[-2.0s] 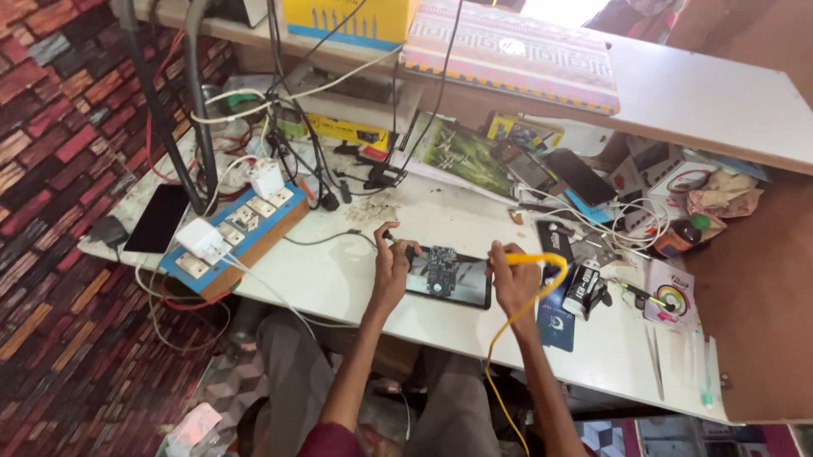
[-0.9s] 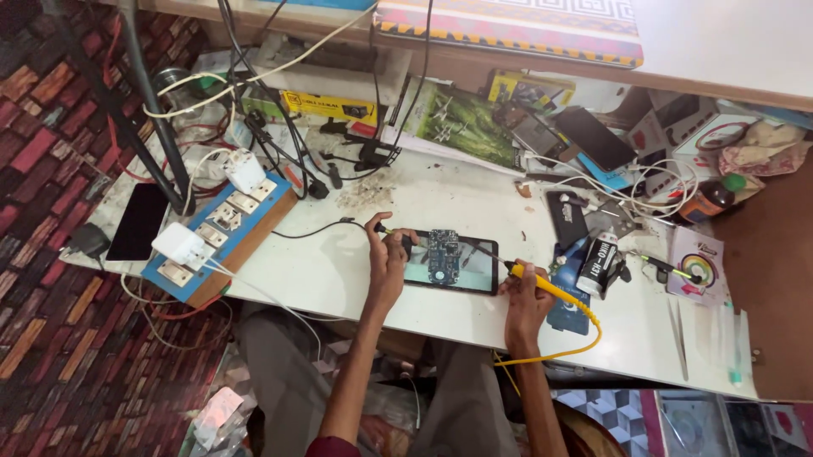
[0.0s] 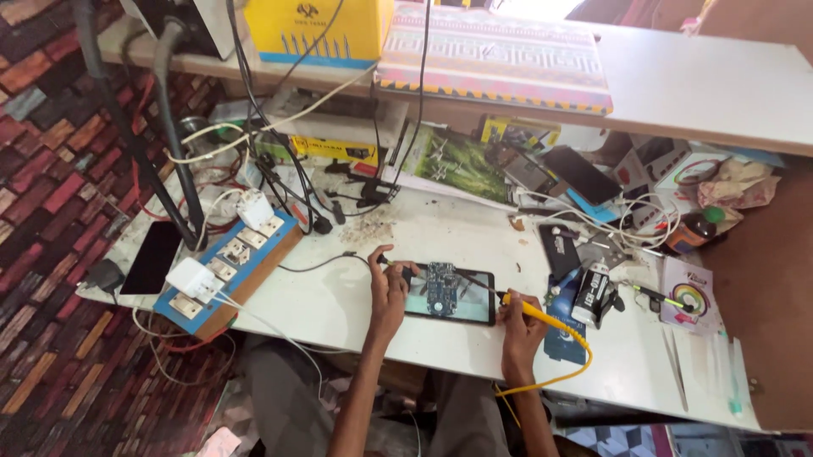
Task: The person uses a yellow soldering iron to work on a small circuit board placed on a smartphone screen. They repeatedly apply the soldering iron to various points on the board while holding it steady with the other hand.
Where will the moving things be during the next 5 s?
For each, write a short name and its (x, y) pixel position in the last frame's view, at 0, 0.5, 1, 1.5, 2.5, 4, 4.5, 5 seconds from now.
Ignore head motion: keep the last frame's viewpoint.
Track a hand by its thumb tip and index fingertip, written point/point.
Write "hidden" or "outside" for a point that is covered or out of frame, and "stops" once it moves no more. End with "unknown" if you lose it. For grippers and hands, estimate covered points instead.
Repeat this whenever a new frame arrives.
yellow soldering iron: (514, 302) (535, 271) (585, 274) (595, 266) (535, 298) (489, 301) (470, 299) (464, 309)
small circuit board: (441, 289) (460, 255) (506, 260) (518, 253) (457, 284) (409, 291) (391, 292) (377, 302)
black corded probe tool: (396, 267) (414, 238) (454, 244) (464, 235) (411, 261) (369, 268) (354, 270) (342, 276)
left hand: (397, 262)/(394, 244) (415, 233)/(411, 216) (455, 238)/(449, 223) (466, 232)/(459, 216) (410, 255)/(406, 237) (368, 261)/(366, 239) (354, 264)/(350, 240) (340, 270)/(339, 245)
right hand: (515, 296)/(506, 297) (543, 268)/(529, 262) (596, 271)/(576, 265) (607, 264)/(586, 258) (538, 290)/(529, 296) (492, 294)/(484, 296) (474, 295)/(465, 294) (468, 302)/(460, 305)

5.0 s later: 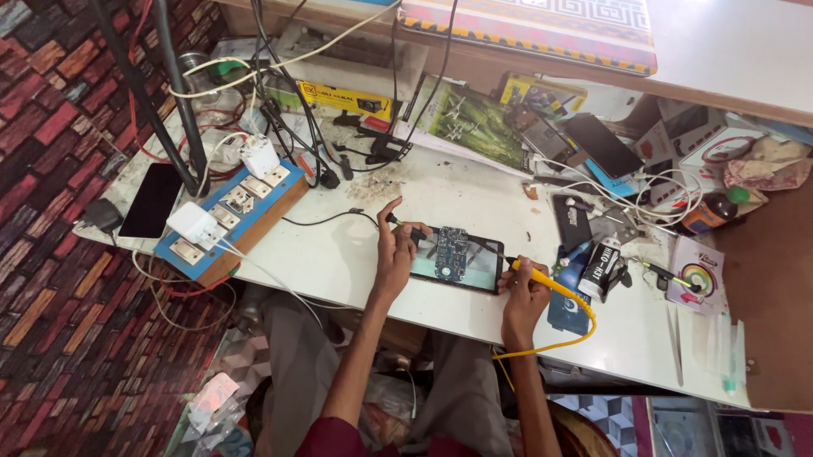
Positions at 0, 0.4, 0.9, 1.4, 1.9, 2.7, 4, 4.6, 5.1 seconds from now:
yellow soldering iron: (522, 268) (516, 271) (516, 273) (521, 279) (537, 293) (533, 322) (541, 326) (538, 342) (539, 351)
small circuit board: (451, 253) (446, 261) (447, 262) (462, 284) (462, 284) (462, 284) (457, 316) (459, 331) (460, 342)
black corded probe tool: (406, 227) (401, 233) (402, 233) (411, 228) (430, 240) (425, 263) (416, 273) (419, 285) (419, 296)
left hand: (407, 221)/(403, 196) (402, 226)/(398, 202) (402, 226)/(399, 203) (408, 217)/(407, 198) (430, 231)/(426, 209) (427, 253)/(421, 232) (419, 265)/(414, 241) (419, 281)/(413, 257) (418, 290)/(414, 265)
right hand: (528, 261)/(517, 264) (521, 266)/(509, 267) (521, 268)/(511, 270) (524, 270)/(515, 278) (541, 282)/(532, 292) (534, 308)/(531, 320) (549, 315)/(538, 320) (547, 333)/(532, 338) (547, 341)/(534, 346)

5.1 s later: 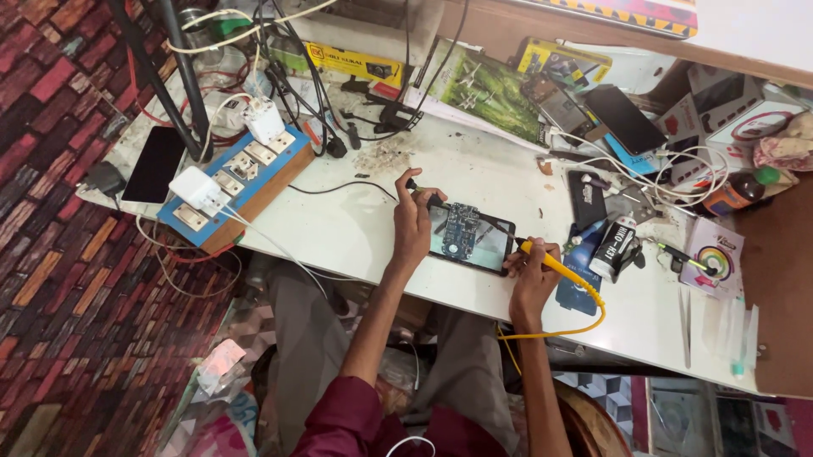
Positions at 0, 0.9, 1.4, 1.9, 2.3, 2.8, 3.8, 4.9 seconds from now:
yellow soldering iron: (532, 250) (543, 236) (512, 185) (521, 189) (504, 175) (512, 173) (508, 161) (524, 214)
small circuit board: (461, 231) (472, 226) (476, 202) (465, 207) (467, 190) (451, 194) (446, 179) (439, 191)
black corded probe tool: (426, 194) (436, 189) (432, 176) (425, 176) (422, 168) (418, 162) (411, 148) (404, 160)
left hand: (425, 189)/(422, 166) (433, 185)/(431, 164) (433, 168)/(428, 148) (425, 169)/(421, 148) (421, 163)/(417, 142) (415, 155)/(411, 137) (411, 139)/(407, 119) (402, 154)/(399, 136)
right hand: (540, 240)/(528, 246) (536, 221)/(535, 238) (497, 173)/(509, 188) (508, 180)/(516, 196) (491, 165)/(503, 185) (500, 160)/(510, 177) (496, 151)/(500, 169) (530, 203)/(516, 205)

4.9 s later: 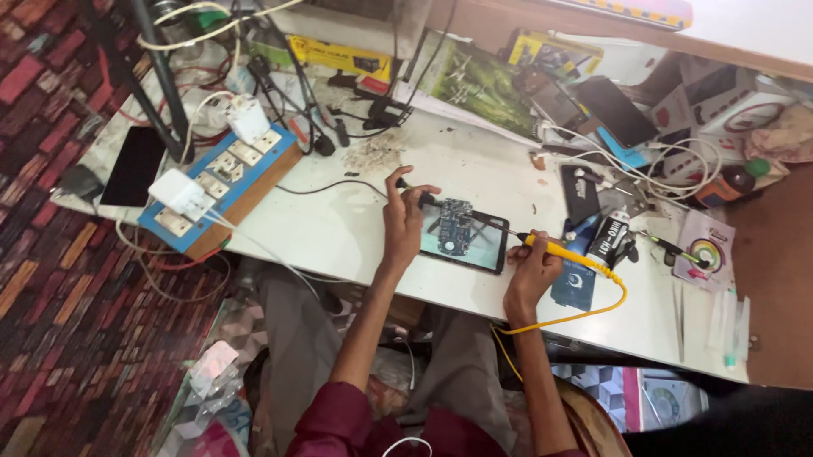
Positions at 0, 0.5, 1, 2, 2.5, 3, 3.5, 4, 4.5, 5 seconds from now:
yellow soldering iron: (537, 242) (529, 245) (528, 248) (533, 252) (533, 250) (538, 252) (548, 255) stops
small circuit board: (455, 226) (446, 230) (443, 230) (445, 233) (445, 232) (452, 234) (462, 237) (462, 239) stops
black corded probe tool: (418, 193) (412, 197) (405, 195) (412, 198) (413, 199) (420, 200) (430, 203) (430, 205) (431, 210) (435, 210)
left hand: (416, 188)/(412, 168) (409, 192)/(407, 172) (403, 190)/(400, 172) (410, 195)/(407, 174) (411, 193)/(409, 173) (421, 195)/(415, 174) (431, 199)/(426, 177) (430, 203)/(426, 180) (433, 207)/(429, 185) (435, 206)/(432, 186)
right hand: (544, 232)/(529, 233) (537, 237)/(523, 237) (535, 239)/(522, 240) (539, 242)/(527, 242) (538, 239)/(525, 240) (543, 241)/(531, 243) (552, 245)/(540, 247) stops

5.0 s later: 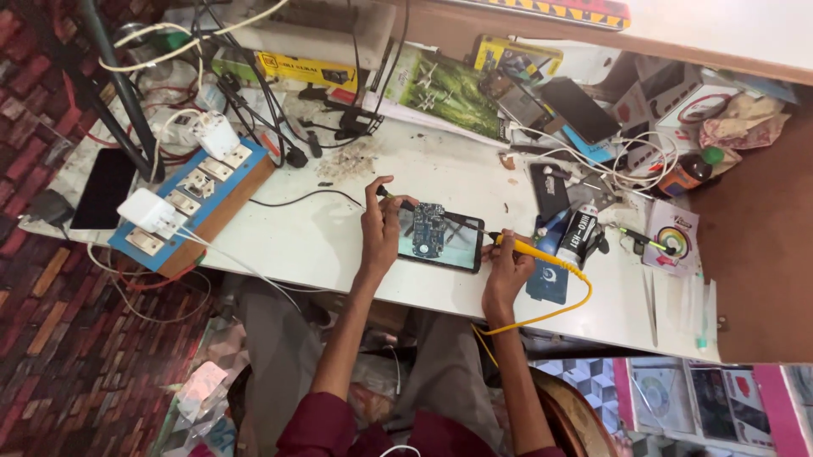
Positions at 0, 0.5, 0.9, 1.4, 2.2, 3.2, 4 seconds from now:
yellow soldering iron: (507, 241) (508, 238) (508, 234) (505, 229) (501, 226) (497, 215) (490, 215)
small circuit board: (428, 230) (430, 225) (429, 222) (425, 217) (422, 211) (417, 203) (410, 202)
black corded probe tool: (398, 201) (398, 195) (398, 192) (396, 188) (392, 183) (382, 173) (376, 172)
left hand: (397, 196)/(394, 178) (399, 192)/(395, 175) (398, 188)/(395, 171) (396, 184)/(393, 167) (392, 178)/(389, 162) (379, 167)/(376, 152) (373, 168)/(373, 156)
right hand: (512, 232)/(502, 235) (512, 228)/(502, 229) (511, 224)/(502, 226) (508, 221)/(499, 221) (504, 217)/(497, 218) (500, 206)/(492, 209) (492, 205)/(484, 208)

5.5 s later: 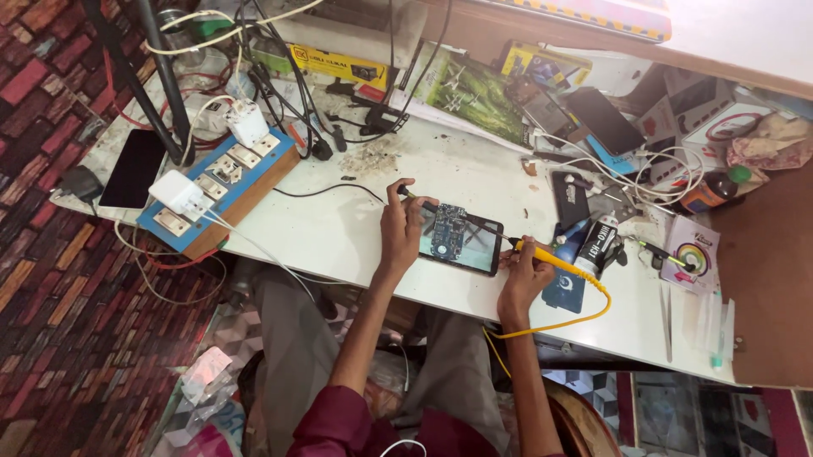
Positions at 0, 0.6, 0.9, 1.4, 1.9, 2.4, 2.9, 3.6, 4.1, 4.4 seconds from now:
yellow soldering iron: (527, 249) (530, 248) (529, 248) (529, 249) (532, 255) (531, 260) (533, 264) (536, 268) stops
small circuit board: (448, 232) (450, 232) (451, 231) (451, 231) (449, 236) (450, 243) (452, 246) (455, 252) stops
black corded probe tool: (417, 199) (419, 199) (421, 199) (421, 201) (420, 206) (418, 212) (419, 214) (426, 217) (431, 220) (437, 225)
left hand: (419, 195)/(413, 181) (421, 195)/(416, 181) (421, 195)/(417, 181) (421, 198)/(416, 184) (419, 204)/(414, 189) (417, 209)/(413, 194) (418, 212)/(414, 196) (421, 213)/(420, 196) (424, 222)/(430, 199) (430, 228)/(437, 206)
right hand: (530, 238)/(521, 238) (533, 237)/(524, 239) (534, 237)/(524, 238) (533, 239)/(525, 240) (536, 247)/(526, 245) (536, 251)/(526, 252) (537, 254)/(527, 255) (540, 259)/(531, 259) (546, 265)/(535, 261) (545, 264)/(534, 260)

